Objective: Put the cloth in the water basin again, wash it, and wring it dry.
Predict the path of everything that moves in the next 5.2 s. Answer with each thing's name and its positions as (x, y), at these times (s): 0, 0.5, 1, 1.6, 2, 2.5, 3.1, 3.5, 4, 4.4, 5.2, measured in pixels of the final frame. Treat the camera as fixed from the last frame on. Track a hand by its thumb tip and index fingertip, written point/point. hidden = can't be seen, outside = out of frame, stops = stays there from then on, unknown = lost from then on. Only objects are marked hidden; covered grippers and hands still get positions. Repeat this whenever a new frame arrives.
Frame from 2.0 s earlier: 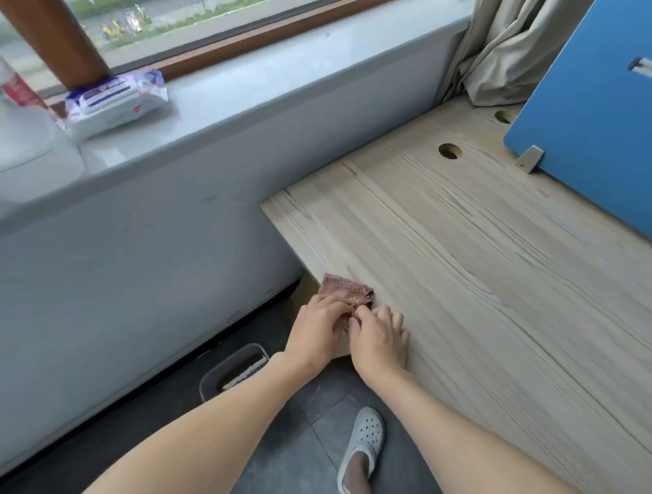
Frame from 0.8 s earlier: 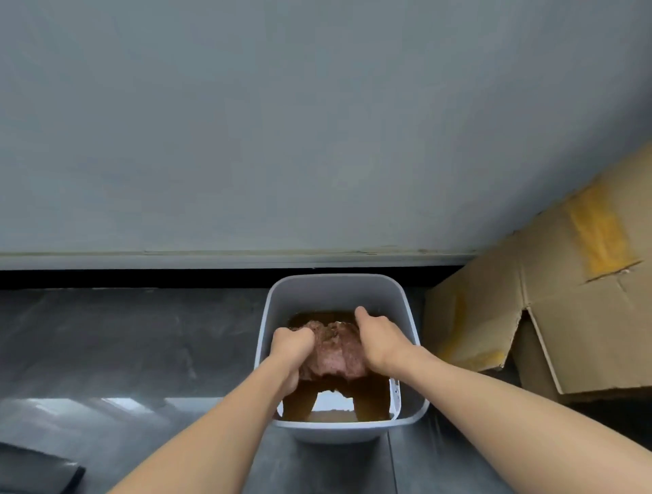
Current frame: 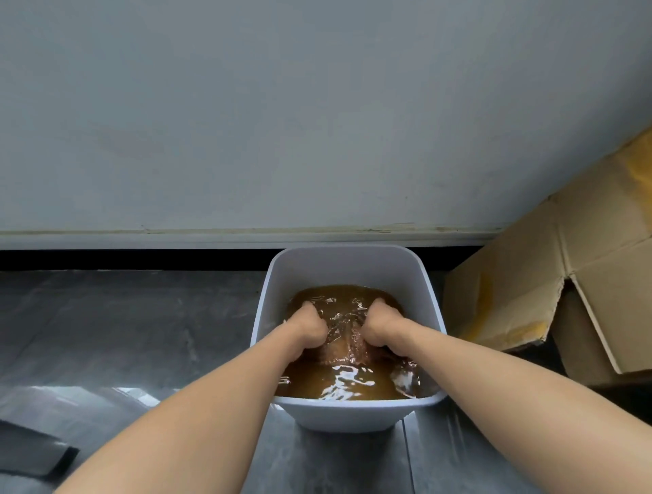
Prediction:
pinkish-brown cloth: (344, 344) (366, 328) (355, 305) (355, 343) (350, 367) (350, 334) (338, 364) (331, 352) (337, 326) (336, 358) (339, 329)
left hand: (321, 318)/(308, 313) (355, 332)/(353, 315) (320, 318)/(331, 305) (338, 324)/(330, 332) (345, 353)/(334, 351) (342, 344)/(325, 318) (324, 352)/(326, 357) (332, 306)/(343, 315) (342, 336)/(328, 314) (340, 343)/(341, 345) (345, 312)/(347, 325)
right hand: (362, 328)/(378, 309) (369, 299)/(365, 306) (391, 272)/(383, 265) (375, 341)/(374, 341) (367, 329)/(369, 325) (368, 349)/(355, 315) (358, 360)/(358, 362) (343, 293)/(340, 301) (351, 318)/(359, 305) (350, 352)/(345, 343) (353, 311)/(364, 291)

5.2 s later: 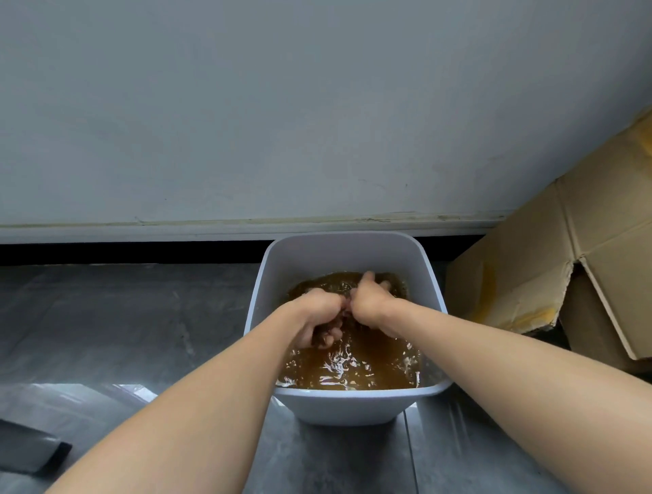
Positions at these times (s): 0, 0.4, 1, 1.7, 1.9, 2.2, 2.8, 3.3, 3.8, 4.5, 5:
pinkish-brown cloth: (338, 320) (341, 343) (324, 323) (336, 339) (328, 323) (333, 318) (338, 326) (324, 325) (338, 311) (332, 330) (339, 316)
left hand: (344, 303)/(346, 315) (344, 327)/(342, 335) (334, 293)/(332, 303) (336, 331)/(342, 338) (325, 313)/(332, 318) (336, 302)/(342, 304) (335, 329)/(325, 323) (327, 293)/(337, 299) (331, 314)/(310, 293) (340, 299)/(345, 306) (329, 331)/(307, 288)
right hand: (352, 302)/(364, 281) (361, 337)/(359, 322) (333, 278)/(336, 284) (345, 326)/(345, 324) (339, 293)/(339, 299) (351, 273)/(350, 277) (354, 334)/(348, 311) (335, 276)/(332, 281) (364, 327)/(350, 292) (346, 272)/(344, 285) (361, 333)/(357, 296)

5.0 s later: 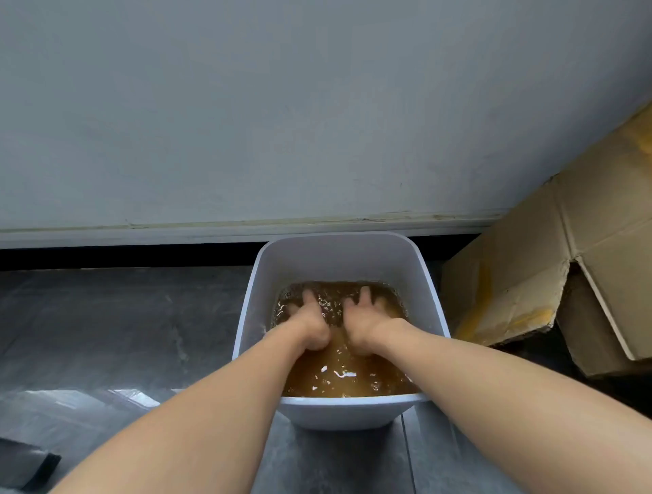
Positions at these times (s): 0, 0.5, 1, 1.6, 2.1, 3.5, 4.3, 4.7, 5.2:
pinkish-brown cloth: (334, 318) (319, 338) (338, 326) (331, 347) (338, 323) (338, 320) (316, 324) (319, 321) (335, 333)
left hand: (324, 334)/(301, 290) (326, 310)/(327, 321) (324, 315)/(323, 313) (326, 328)/(336, 336) (326, 286)/(343, 307) (335, 337)/(317, 312) (321, 294)/(329, 301) (323, 292)/(333, 296) (348, 307)/(328, 310)
right hand: (356, 335)/(352, 298) (329, 289)/(327, 300) (350, 301)/(357, 288) (337, 310)/(331, 313) (347, 295)/(347, 300) (368, 332)/(343, 296) (327, 283)/(333, 291) (334, 279)/(335, 291) (349, 318)/(344, 295)

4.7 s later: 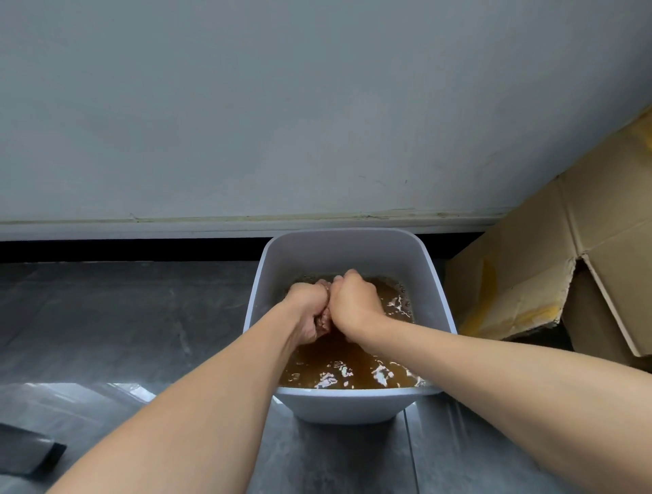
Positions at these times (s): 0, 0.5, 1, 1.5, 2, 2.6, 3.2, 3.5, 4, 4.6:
pinkish-brown cloth: (324, 316) (340, 328) (339, 329) (352, 306) (339, 317) (323, 326) (342, 305) (345, 330) (325, 326) (344, 307)
left hand: (328, 288)/(338, 291) (352, 303)/(333, 305) (335, 318)/(347, 325) (360, 287)/(359, 304) (331, 312)/(292, 291) (330, 295)/(332, 302) (336, 301)/(343, 301) (340, 321)/(323, 304) (322, 301)/(331, 306) (332, 302)/(346, 299)
right hand: (339, 275)/(340, 286) (354, 313)/(349, 291) (339, 305)/(338, 319) (363, 274)/(359, 289) (354, 327)/(351, 296) (330, 281)/(326, 298) (347, 269)/(351, 287) (358, 327)/(354, 291) (328, 286)/(327, 300) (362, 280)/(358, 295)

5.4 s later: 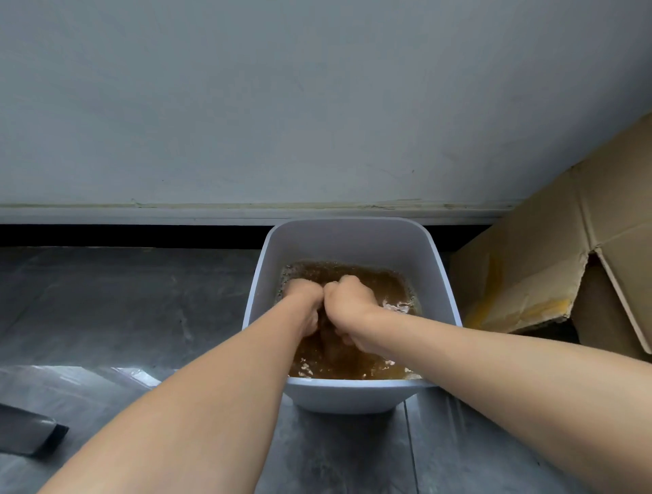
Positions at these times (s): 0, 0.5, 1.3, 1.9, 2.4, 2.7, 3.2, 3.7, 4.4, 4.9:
pinkish-brown cloth: (326, 324) (329, 302) (346, 310) (346, 288) (346, 282) (352, 297) (349, 294) (346, 288) (358, 292) (349, 283)
left hand: (317, 295)/(326, 298) (317, 296)/(329, 292) (316, 331)/(319, 328) (370, 284)/(373, 278) (337, 298)/(341, 294) (334, 294)/(339, 287) (336, 303)/(338, 307) (336, 305)/(330, 308) (342, 301)/(344, 304) (341, 304)/(346, 312)
right hand: (334, 287)/(330, 299) (343, 283)/(342, 302) (377, 315)/(373, 311) (352, 246)/(340, 275) (347, 299)/(351, 273) (335, 297)/(326, 284) (344, 314)/(350, 316) (342, 314)/(346, 299) (357, 310)/(372, 313) (357, 301)/(357, 278)

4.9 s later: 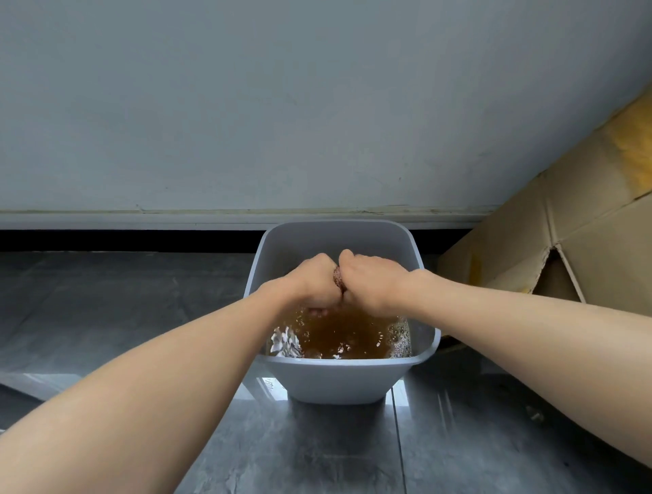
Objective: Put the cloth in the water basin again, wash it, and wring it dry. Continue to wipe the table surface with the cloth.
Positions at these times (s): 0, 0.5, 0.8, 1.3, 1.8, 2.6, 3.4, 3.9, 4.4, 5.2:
pinkish-brown cloth: (338, 279) (352, 282) (343, 281) (341, 286) (336, 279) outside hidden hidden hidden hidden
left hand: (331, 299)/(335, 305) (346, 260)/(343, 264) (328, 273)/(326, 269) (322, 298)/(328, 310) (320, 294)/(333, 302) outside unknown
right hand: (345, 295)/(345, 275) (328, 276)/(314, 305) (329, 295)/(342, 295) (340, 296)/(347, 289) (349, 276)/(346, 264) outside unknown

